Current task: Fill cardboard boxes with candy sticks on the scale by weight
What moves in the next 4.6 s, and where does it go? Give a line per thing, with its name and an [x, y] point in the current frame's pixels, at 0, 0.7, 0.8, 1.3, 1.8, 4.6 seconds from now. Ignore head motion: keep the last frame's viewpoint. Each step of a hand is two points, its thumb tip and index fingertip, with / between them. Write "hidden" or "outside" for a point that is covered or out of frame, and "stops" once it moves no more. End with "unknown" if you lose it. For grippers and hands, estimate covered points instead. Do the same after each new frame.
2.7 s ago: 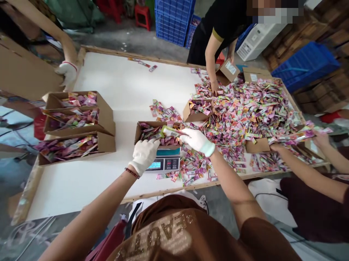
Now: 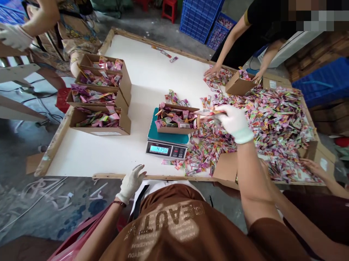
bunch of pink candy sticks: hidden hidden hidden [219, 113] [214, 124] hidden
left hand: [145, 171]/[144, 166] [145, 174]/[145, 168] [144, 175]/[143, 170] [144, 146]/[143, 141] [202, 125]/[205, 115] [145, 174]/[145, 169]
right hand: [217, 113]/[213, 114] [178, 121]/[180, 118] [180, 119]/[182, 118] [224, 113]/[226, 111] [217, 128]/[219, 124] unknown

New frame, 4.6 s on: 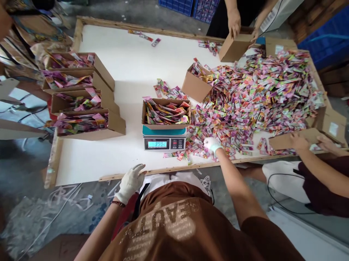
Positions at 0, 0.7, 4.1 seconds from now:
left hand: [144, 172]/[145, 166] [151, 167]/[151, 161] [143, 178]/[146, 172]

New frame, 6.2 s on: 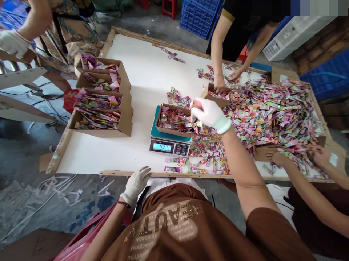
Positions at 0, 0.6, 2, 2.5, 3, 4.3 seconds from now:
cardboard box of candy sticks: [176, 121] [176, 121] hidden hidden [101, 100] [101, 100]
cardboard box of candy sticks: [266, 153] [266, 153] [197, 114] [172, 118] stops
few wrapped candy sticks: [195, 106] [200, 123] hidden hidden hidden hidden
left hand: [150, 174]/[151, 169] [154, 168]/[156, 164] unknown
right hand: [195, 110]/[193, 112] [201, 122]/[207, 126] [196, 127]/[197, 127] [184, 123]/[177, 112] [186, 118]/[174, 108] [230, 137]/[231, 135]

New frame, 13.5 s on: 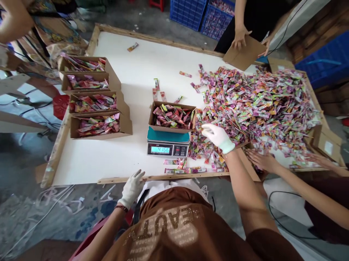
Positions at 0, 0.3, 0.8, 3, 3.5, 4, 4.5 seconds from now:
cardboard box of candy sticks: [172, 117] [172, 117] [172, 117] hidden [94, 128] stops
cardboard box with white label: [246, 161] [246, 161] [246, 161] [165, 117] stops
right hand: [200, 130]/[199, 126] [175, 119]/[174, 115] [226, 123]/[224, 120] [168, 131]/[167, 127] unknown

